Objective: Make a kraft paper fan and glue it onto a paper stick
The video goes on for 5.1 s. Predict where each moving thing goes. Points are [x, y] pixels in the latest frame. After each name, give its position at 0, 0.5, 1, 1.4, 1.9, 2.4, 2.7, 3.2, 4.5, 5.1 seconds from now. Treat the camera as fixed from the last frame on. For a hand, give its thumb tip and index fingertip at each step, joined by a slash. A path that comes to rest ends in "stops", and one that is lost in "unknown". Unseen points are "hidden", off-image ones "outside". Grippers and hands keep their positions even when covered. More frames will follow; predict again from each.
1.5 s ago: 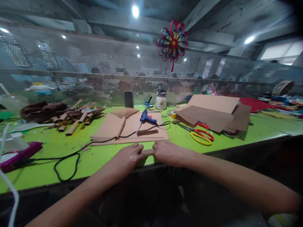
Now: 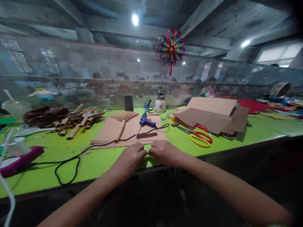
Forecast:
pleated kraft paper strip: [147, 154] [148, 157] [147, 159] [147, 160] [148, 159] [148, 158] [148, 156] [148, 162] stops
left hand: [144, 154]/[144, 158] [144, 155]/[142, 161] [139, 159]/[140, 164] [137, 159]/[138, 164] [134, 158]/[139, 162] [139, 158]/[143, 160] [141, 154]/[141, 158] [143, 159]/[145, 163] [146, 159]/[146, 163] [146, 160]/[144, 165]
right hand: [152, 155]/[154, 156] [154, 156]/[156, 158] [155, 158]/[154, 161] [159, 158]/[159, 162] [161, 157]/[162, 160] [155, 157]/[153, 159] [156, 155]/[154, 157] [156, 158]/[151, 160] [152, 160]/[153, 163] [153, 160]/[155, 161]

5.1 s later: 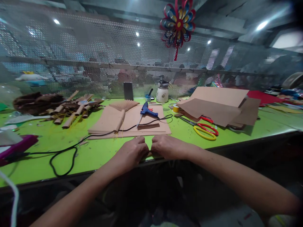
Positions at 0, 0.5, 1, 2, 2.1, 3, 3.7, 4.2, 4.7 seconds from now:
pleated kraft paper strip: [150, 154] [150, 153] [148, 153] [150, 153] [150, 154] [155, 149] [151, 150] [151, 151] [151, 153]
left hand: [147, 152]/[145, 157] [144, 153]/[147, 156] [135, 154]/[140, 156] [132, 160]/[141, 160] [132, 158]/[143, 156] [152, 146]/[144, 155] [150, 150]/[149, 155] [149, 150]/[147, 154] [151, 153]/[144, 158]
right hand: [154, 152]/[157, 153] [157, 151]/[159, 153] [162, 150]/[160, 153] [166, 151]/[164, 155] [165, 152]/[164, 155] [166, 148]/[162, 151] [155, 150]/[153, 151] [154, 151]/[152, 151] [156, 153]/[157, 156]

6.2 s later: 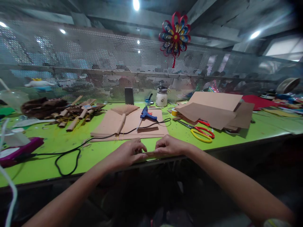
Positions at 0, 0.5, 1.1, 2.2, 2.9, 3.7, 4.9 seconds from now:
left hand: [146, 154]/[146, 155] [148, 152]/[147, 156] [143, 151]/[145, 154] [155, 150]/[150, 156] [150, 150]/[149, 153] unknown

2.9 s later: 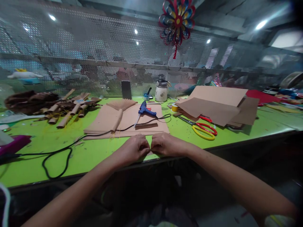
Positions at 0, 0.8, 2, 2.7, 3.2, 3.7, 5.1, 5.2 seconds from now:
pleated kraft paper strip: [151, 151] [150, 152] [148, 152] [147, 152] [149, 151] [150, 151] [150, 157] [150, 158]
right hand: [154, 150]/[152, 153] [158, 149]/[158, 152] [157, 151]/[159, 151] [162, 152]/[153, 153] [162, 150]/[161, 153] [161, 152]/[162, 154] [157, 154]/[160, 157] [158, 155]/[160, 158]

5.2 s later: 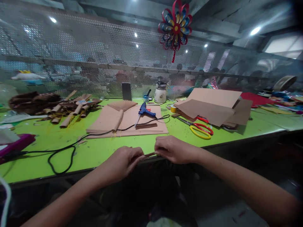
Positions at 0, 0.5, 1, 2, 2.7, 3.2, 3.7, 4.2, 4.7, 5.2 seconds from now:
pleated kraft paper strip: [150, 154] [147, 154] [155, 131] [151, 146] [150, 148] [150, 149] [151, 148] [152, 149] [154, 148] [152, 146]
left hand: [143, 157]/[138, 164] [140, 157]/[133, 164] [138, 132]/[136, 139] [151, 147]/[150, 150] [147, 147]/[147, 150] [148, 147]/[147, 151] unknown
right hand: [157, 152]/[159, 155] [155, 153]/[157, 157] [157, 135]/[160, 139] [153, 148]/[156, 150] [151, 148]/[151, 150] [152, 147]/[154, 151] [154, 148]/[154, 151] [157, 147]/[158, 151] [162, 147]/[162, 151] [153, 147]/[152, 149]

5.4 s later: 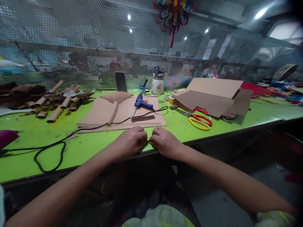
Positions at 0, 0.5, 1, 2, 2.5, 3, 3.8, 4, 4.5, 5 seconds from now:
pleated kraft paper strip: [148, 141] [148, 141] [148, 141] [140, 142] [139, 142] [139, 142] [137, 142] [138, 141] [141, 141] [142, 141]
left hand: [146, 140]/[144, 145] [145, 142]/[144, 145] [142, 140]/[140, 145] [136, 141]/[136, 144] [134, 141]/[134, 145] [128, 143]/[132, 146] [130, 142]/[132, 147] [134, 139]/[134, 145] [136, 139]/[136, 145] [128, 140]/[130, 145]
right hand: [152, 141]/[152, 143] [152, 141]/[152, 143] [158, 141]/[154, 144] [148, 141]/[145, 144] [150, 142]/[145, 144] [149, 142]/[146, 145] [147, 142]/[144, 144] [145, 141]/[144, 143] [150, 142]/[147, 142] [158, 142]/[154, 143]

